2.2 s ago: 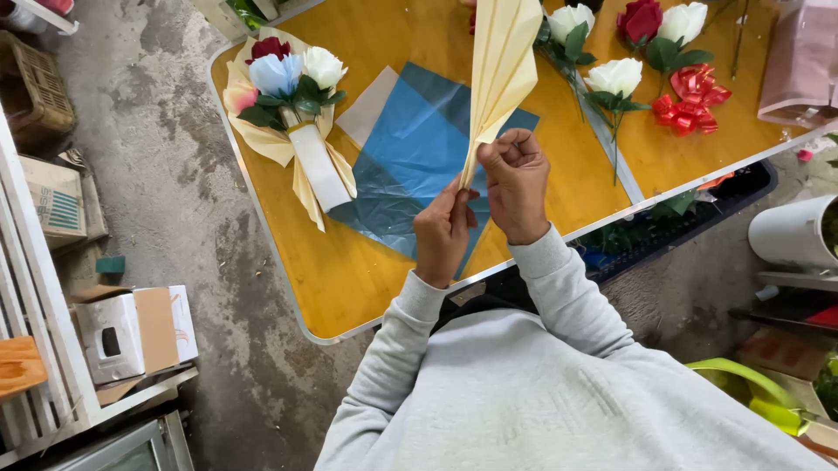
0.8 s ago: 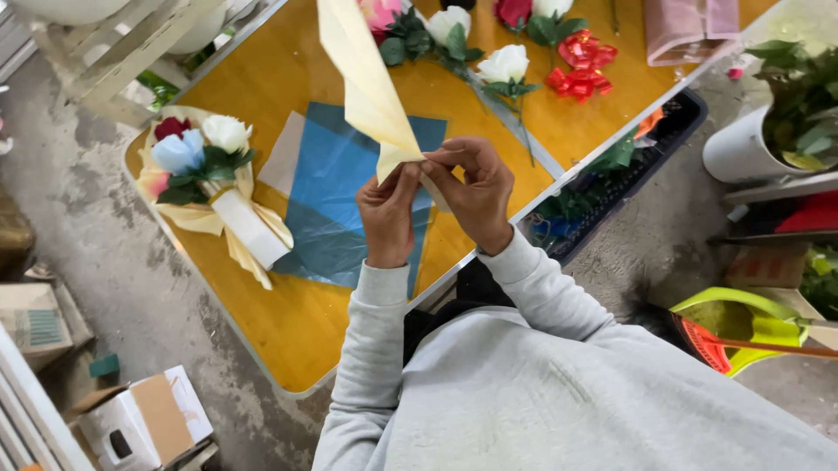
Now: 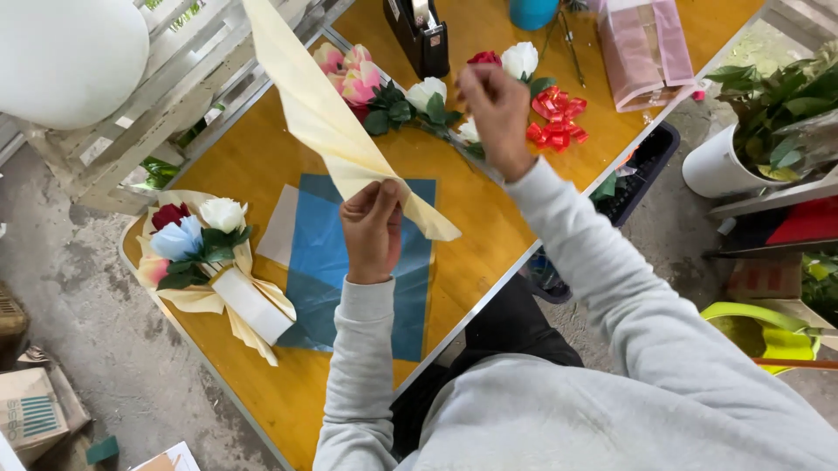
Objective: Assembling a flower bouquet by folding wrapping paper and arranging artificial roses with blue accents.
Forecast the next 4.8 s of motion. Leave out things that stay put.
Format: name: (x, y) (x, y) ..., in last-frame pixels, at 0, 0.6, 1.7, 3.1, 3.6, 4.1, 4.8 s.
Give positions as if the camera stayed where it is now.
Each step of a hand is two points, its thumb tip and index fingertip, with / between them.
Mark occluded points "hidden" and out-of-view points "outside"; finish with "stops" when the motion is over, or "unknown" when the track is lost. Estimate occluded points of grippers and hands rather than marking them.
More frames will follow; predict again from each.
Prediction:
cream pleated wrapping paper: (334, 131) (279, 131) (289, 125) (301, 130) (324, 148) (353, 132) (367, 124)
piece of clear tape: hidden (429, 24) (429, 32) (389, 140) (394, 210) (381, 197) (388, 194)
left hand: (389, 186)/(390, 178) (345, 196)/(359, 201) (347, 191)/(354, 188) (348, 182)/(353, 185) (352, 184)/(361, 191) (378, 189)/(382, 196) (379, 191)/(392, 201)
right hand: (465, 75)/(459, 79) (430, 19)/(435, 27) (433, 32)/(438, 31) (396, 154)/(391, 141) (404, 202)/(400, 164) (392, 196)/(390, 161) (393, 195)/(392, 157)

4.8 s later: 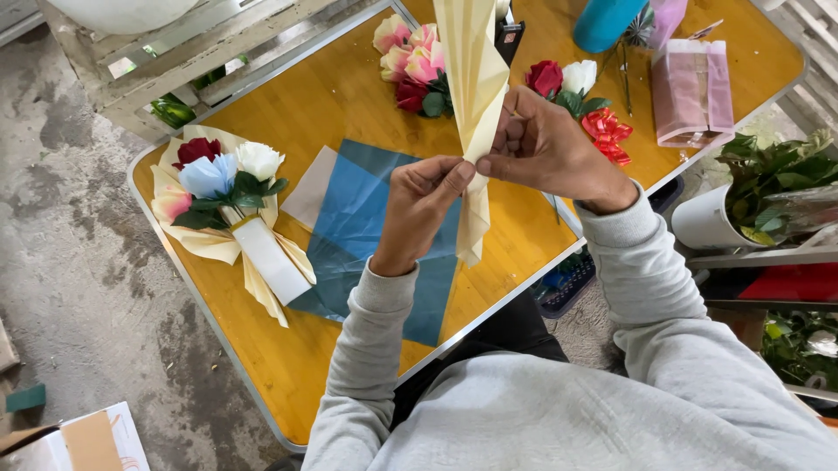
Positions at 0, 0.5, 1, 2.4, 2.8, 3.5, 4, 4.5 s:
cream pleated wrapping paper: (477, 92) (456, 103) (452, 105) (438, 96) (438, 95) (453, 90) (409, 84) (474, 85)
left hand: (475, 161)/(481, 175) (462, 165)/(465, 166) (463, 152)/(466, 160) (457, 147)/(462, 157) (460, 154)/(463, 157) (464, 150)/(467, 154) (440, 149)/(452, 154) (459, 148)/(470, 138)
right hand: (477, 170)/(485, 132) (487, 159)/(494, 131) (471, 166)/(466, 154) (476, 147)/(468, 158) (471, 157)/(468, 165) (474, 148)/(470, 154) (482, 175)/(489, 137) (479, 151)/(474, 147)

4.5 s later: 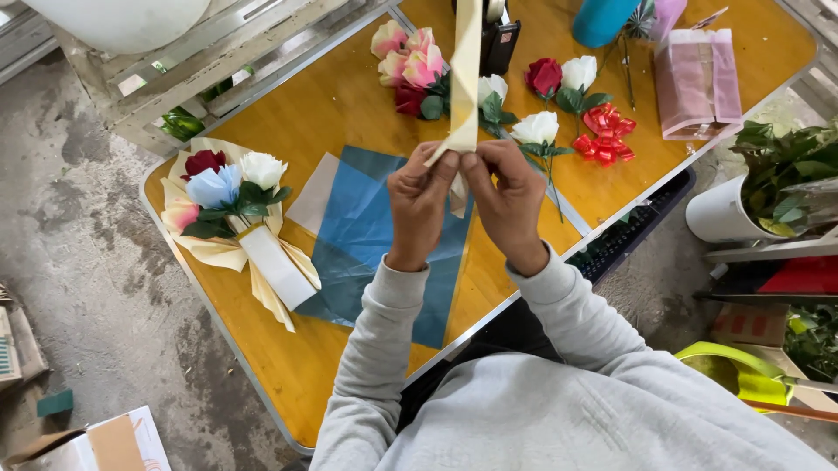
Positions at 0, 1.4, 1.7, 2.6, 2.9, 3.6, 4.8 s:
cream pleated wrapping paper: (465, 89) (487, 71) (445, 89) (433, 156) (428, 140) outside outside
artificial rose bouquet in cream paper: (241, 217) (241, 217) (241, 217) (213, 238) (227, 221) (210, 103) (260, 98)
left hand: (452, 151)/(464, 141) (458, 152)/(455, 131) (455, 148)/(459, 136) (297, 239)/(244, 275) (289, 250)/(253, 261) (341, 168)/(267, 155) (364, 183)/(295, 174)
right hand: (472, 154)/(468, 150) (472, 143)/(465, 129) (474, 151)/(474, 134) (457, 227)/(460, 226) (448, 222)/(451, 220) (381, 132)/(373, 126) (433, 74)/(432, 75)

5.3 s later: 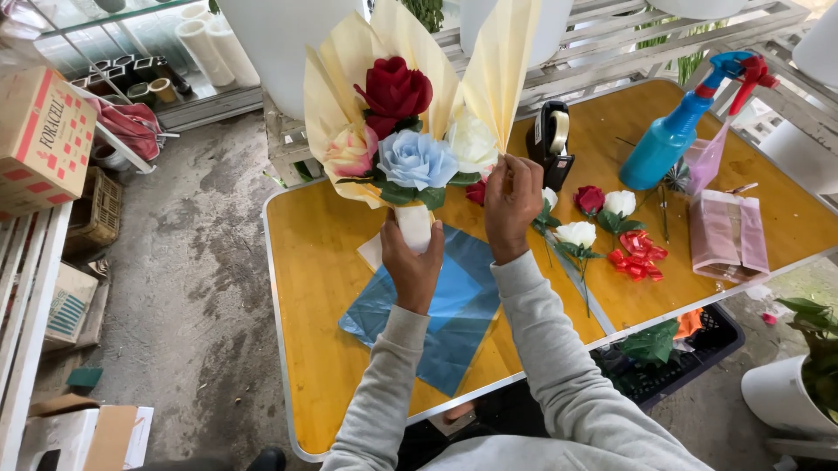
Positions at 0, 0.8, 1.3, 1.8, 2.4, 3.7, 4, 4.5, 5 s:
cream pleated wrapping paper: (498, 81) (509, 112) (488, 110) (497, 127) (486, 153) (516, 159) (456, 174) (380, 182) (493, 184)
artificial rose bouquet in cream paper: (403, 140) (425, 149) (430, 151) (401, 144) (393, 155) (422, 170) (413, 168) (436, 171) (378, 192)
left hand: (437, 222)/(392, 201) (448, 231)/(405, 206) (447, 235)/(408, 208) (445, 226)/(405, 205) (442, 220)/(409, 205) (467, 245)/(420, 209) (433, 232)/(427, 207) (410, 247)/(449, 237) (404, 256)/(377, 236)
right hand: (509, 161)/(506, 157) (472, 193)/(473, 176) (463, 203)/(465, 183) (472, 193)/(470, 189) (472, 198)/(466, 196) (442, 227)/(453, 200) (438, 235)/(447, 206) (444, 195)/(444, 183) (572, 172)/(547, 133)

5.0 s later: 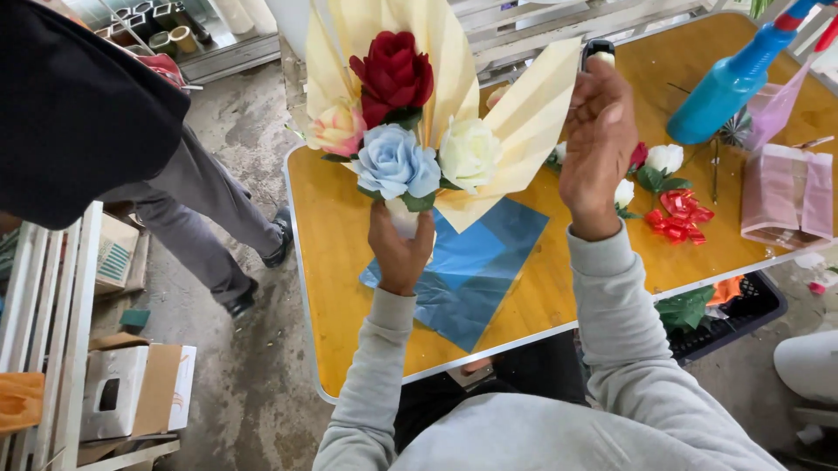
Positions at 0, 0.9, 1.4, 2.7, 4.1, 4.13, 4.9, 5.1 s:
cream pleated wrapping paper: (524, 131) (507, 179) (462, 153) (505, 68) (487, 15) (486, 14) (451, 45) (490, 37)
artificial rose bouquet in cream paper: (397, 137) (396, 152) (411, 140) (425, 63) (386, 60) (385, 61) (373, 68) (392, 67)
left hand: (424, 208)/(396, 187) (411, 230)/(388, 217) (425, 215)/(431, 195) (439, 139)/(425, 118) (423, 115)/(397, 95) (420, 116)/(395, 94) (384, 117)/(407, 103) (421, 127)/(411, 130)
right hand: (618, 112)/(591, 67) (479, 134)/(473, 131) (580, 25)/(567, 38) (461, 83)/(486, 46) (433, 102)/(428, 86) (435, 101)/(430, 87) (432, 115)/(433, 102) (453, 108)/(451, 85)

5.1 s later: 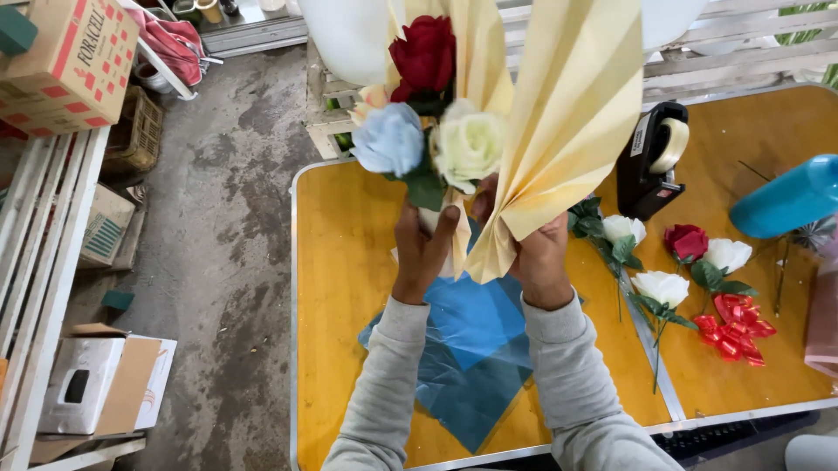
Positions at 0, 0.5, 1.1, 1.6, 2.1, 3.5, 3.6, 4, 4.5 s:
cream pleated wrapping paper: (563, 131) (591, 115) (667, 129) (570, 123) (512, 112) (547, 113) (538, 118) (539, 127) (652, 226)
artificial rose bouquet in cream paper: (429, 131) (443, 151) (440, 144) (450, 143) (429, 143) (443, 139) (439, 137) (443, 137) (504, 163)
left hand: (454, 207)/(441, 205) (458, 231)/(448, 216) (462, 197)/(452, 175) (460, 201)/(463, 186) (454, 199)/(444, 189) (462, 211)/(439, 183) (456, 207)/(437, 186) (474, 208)/(443, 186) (489, 243)/(484, 219)
right hand: (500, 205)/(502, 179) (521, 198)/(531, 168) (573, 190)/(561, 171) (531, 196)/(523, 165) (500, 189)/(490, 177) (476, 191)/(476, 162) (469, 192)/(465, 171) (466, 198)/(465, 175) (575, 213)/(584, 181)

